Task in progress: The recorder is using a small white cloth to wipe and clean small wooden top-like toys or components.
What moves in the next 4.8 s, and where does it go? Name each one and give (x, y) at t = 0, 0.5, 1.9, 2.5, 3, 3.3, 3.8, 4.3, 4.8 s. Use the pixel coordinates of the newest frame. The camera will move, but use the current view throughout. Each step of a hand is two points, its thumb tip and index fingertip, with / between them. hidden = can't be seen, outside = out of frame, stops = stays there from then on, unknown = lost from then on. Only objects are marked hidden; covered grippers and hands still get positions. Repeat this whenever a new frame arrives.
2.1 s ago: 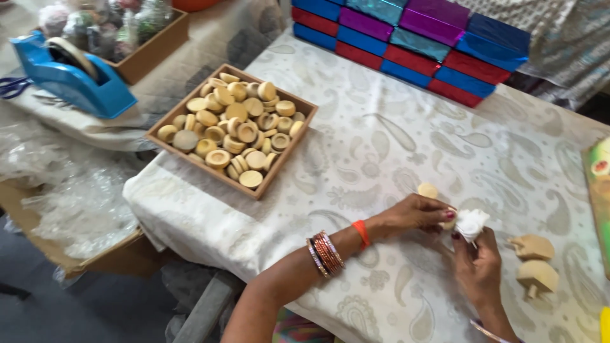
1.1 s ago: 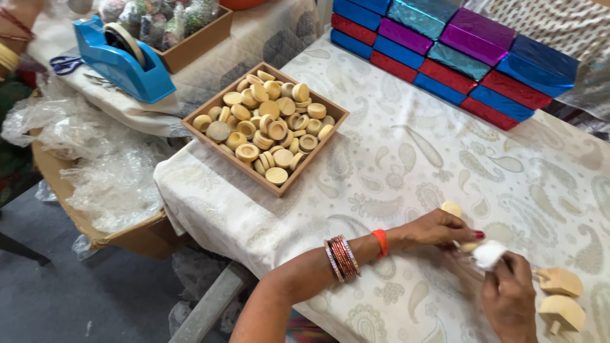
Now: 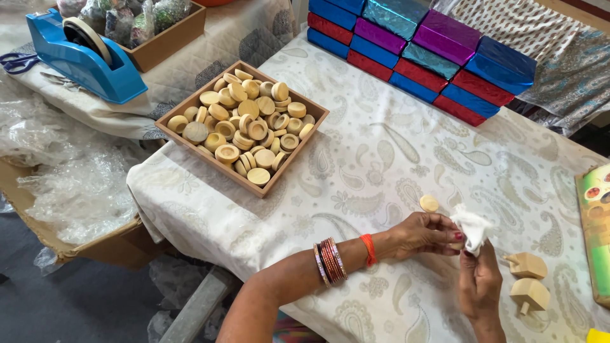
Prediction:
small white cloth: (473, 229) (480, 229) (469, 220) (463, 231) (469, 235) (466, 234) (466, 243) (469, 253) (461, 235)
round wooden disc: hidden (467, 240) (456, 228) (449, 230) (457, 235) (455, 225) (454, 239) (456, 238) (460, 237)
left hand: (453, 234)/(455, 229) (457, 245)/(459, 230) (449, 235)/(457, 228) (444, 231)/(448, 227) (447, 231)/(452, 227) (449, 233)/(454, 221) (450, 230)/(454, 234) (449, 246)/(460, 227) (450, 235)/(455, 239)
right hand: (466, 250)/(470, 229) (476, 248)/(470, 233) (467, 243)/(465, 227) (463, 253)/(472, 232) (462, 254)/(457, 239) (461, 252)/(472, 229) (470, 257)/(468, 241) (475, 260)/(464, 250) (460, 254)/(473, 230)

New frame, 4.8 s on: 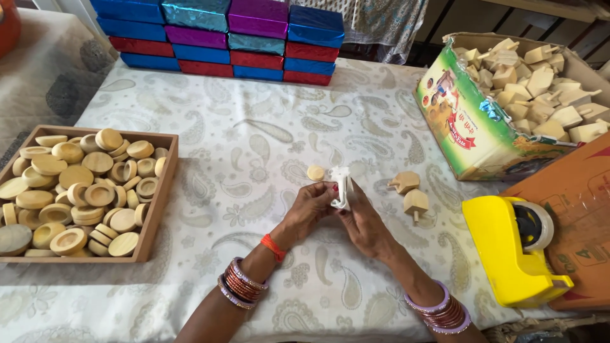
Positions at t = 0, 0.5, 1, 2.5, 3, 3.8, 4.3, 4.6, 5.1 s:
small white cloth: (340, 187) (355, 178) (366, 175) (344, 192) (330, 195) (323, 195) (331, 193) (341, 186) (338, 186)
round wooden disc: (342, 188) (345, 186) (342, 185) (337, 199) hidden hidden hidden (337, 205) (336, 206)
left hand: (335, 190)/(342, 191) (343, 197)/(345, 182) (332, 181)/(341, 190) (338, 210)/(335, 190) (332, 208)/(327, 182) (324, 212)/(327, 210) (329, 213)/(334, 201) (339, 213)/(341, 200) (339, 213)/(338, 198)
right hand: (345, 204)/(348, 177) (357, 198)/(346, 190) (365, 195)/(365, 175) (352, 199)/(337, 197) (340, 207)/(340, 180) (328, 216)/(329, 183) (334, 211)/(332, 187) (354, 199)/(339, 195) (350, 199)/(337, 194)

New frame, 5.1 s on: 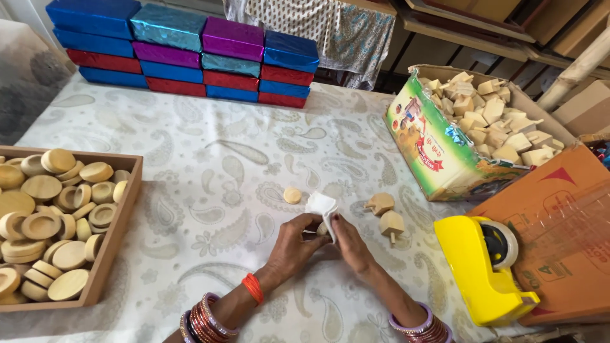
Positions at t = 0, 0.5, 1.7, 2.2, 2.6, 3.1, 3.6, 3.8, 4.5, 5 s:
small white cloth: (322, 208) (328, 209) (326, 211) (329, 209) (331, 210) (327, 217) (328, 215) (333, 202) (325, 213) (350, 196)
round wooden disc: (322, 229) (329, 232) hidden (332, 239) (333, 239) (331, 236) (330, 233) (339, 238) (330, 216) (325, 202)
left hand: (325, 237)/(324, 221) (330, 240)/(327, 226) (322, 235)/(332, 228) (324, 235)/(334, 229) (329, 237)/(337, 232) (328, 234)/(336, 230) (326, 232)/(333, 231) (332, 240)/(341, 235) (317, 226)/(320, 213) (311, 211)/(309, 195)
right hand: (335, 221)/(321, 215) (337, 221)/(325, 208) (336, 224)/(334, 193) (338, 225)/(333, 195) (339, 225)/(336, 196) (339, 228)/(335, 197) (338, 229)/(336, 197) (350, 215)/(340, 202) (339, 229)/(329, 202) (369, 200)/(352, 204)

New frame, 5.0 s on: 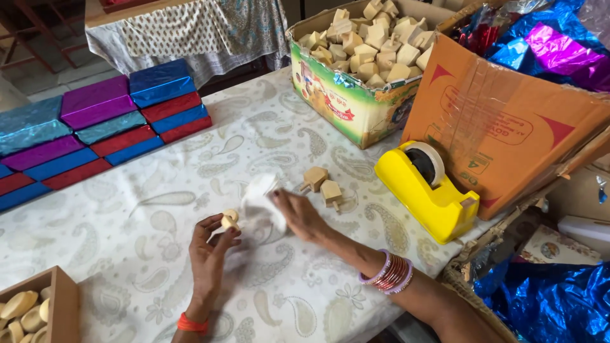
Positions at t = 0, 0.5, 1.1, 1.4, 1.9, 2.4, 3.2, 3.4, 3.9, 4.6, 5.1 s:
small white cloth: (262, 198) (310, 149) (325, 155) (241, 240) (231, 224) (265, 203) (267, 208) (237, 249) (281, 196) (269, 213) (264, 230)
round wooden disc: (230, 220) (215, 258) stops
wooden spinning top: (315, 178) (315, 178) (283, 199) (268, 206) (242, 218) (250, 217) (264, 239) (259, 238) (245, 237) (257, 228) (249, 237)
left hand: (228, 232)/(222, 216) (278, 207)/(276, 192) (277, 194)/(280, 197) (252, 216)/(261, 212) (242, 220)/(244, 210) (251, 220)/(251, 211) (261, 241)/(261, 230) (244, 239)/(244, 226) (242, 233)/(248, 219) (255, 231)/(258, 219) (250, 237)/(254, 224)
right hand: (278, 195)/(271, 202) (339, 143)/(317, 136) (337, 156)/(327, 144) (247, 246)/(229, 221) (232, 237)/(218, 209) (263, 220)/(259, 205) (269, 223)/(267, 216) (245, 266)/(236, 222) (288, 204)/(286, 198) (274, 229)/(262, 220) (267, 236)/(264, 218)

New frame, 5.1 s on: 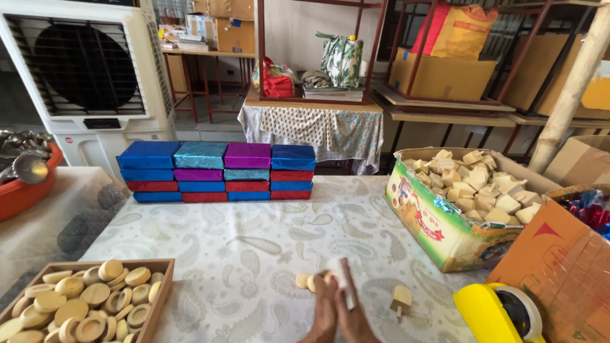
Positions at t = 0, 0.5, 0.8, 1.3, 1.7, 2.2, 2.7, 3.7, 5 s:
small white cloth: (341, 279) (336, 278) (357, 267) (365, 273) (348, 274) (344, 274) (361, 270) (379, 258) (329, 291)
wooden spinning top: (330, 278) (345, 283) (355, 286) (359, 288) (335, 271) (345, 283) (355, 294) (345, 285) (320, 270)
left hand: (330, 279)/(334, 272) (334, 279)/(335, 269) (358, 293)/(343, 266) (361, 300)/(349, 265) (336, 272)/(343, 266) (330, 274)/(349, 270) (343, 284)/(358, 281) (338, 279)/(342, 278) (324, 273)/(321, 269)
right hand: (345, 284)/(342, 271) (342, 280)/(338, 263) (363, 272)/(359, 271) (367, 269)/(366, 269) (348, 279)/(347, 253) (345, 282)/(344, 252) (361, 276)/(357, 254) (385, 264)/(382, 260) (336, 297)/(334, 267)

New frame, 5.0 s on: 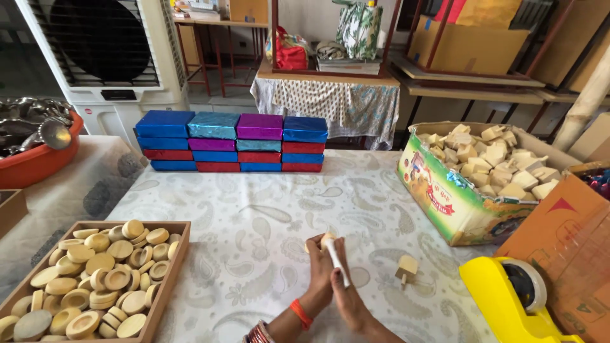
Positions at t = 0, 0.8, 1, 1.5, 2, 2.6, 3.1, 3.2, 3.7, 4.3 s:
small white cloth: (336, 261) (383, 242) (364, 234) (353, 245) (384, 262) (339, 276) (368, 252) (366, 253) (376, 245) (375, 254)
wooden spinning top: (328, 241) (349, 245) (362, 248) (343, 238) (370, 263) (359, 257) (350, 253) (350, 254) (377, 265) (384, 271)
left hand: (331, 244)/(329, 240) (349, 237)/(347, 235) (360, 242)/(363, 242) (349, 240)/(345, 232) (361, 255)/(364, 249) (317, 241)/(339, 243) (354, 256)/(345, 247) (359, 257)/(342, 248) (378, 272)/(363, 251) (382, 286)/(377, 258)
right hand: (343, 266)/(342, 238) (388, 232)/(390, 215) (372, 239)/(368, 216) (356, 257)/(356, 229) (403, 230)/(377, 223) (334, 282)/(331, 247) (386, 242)/(363, 237) (385, 242)/(360, 235) (402, 244)/(370, 236) (402, 238)/(368, 227)

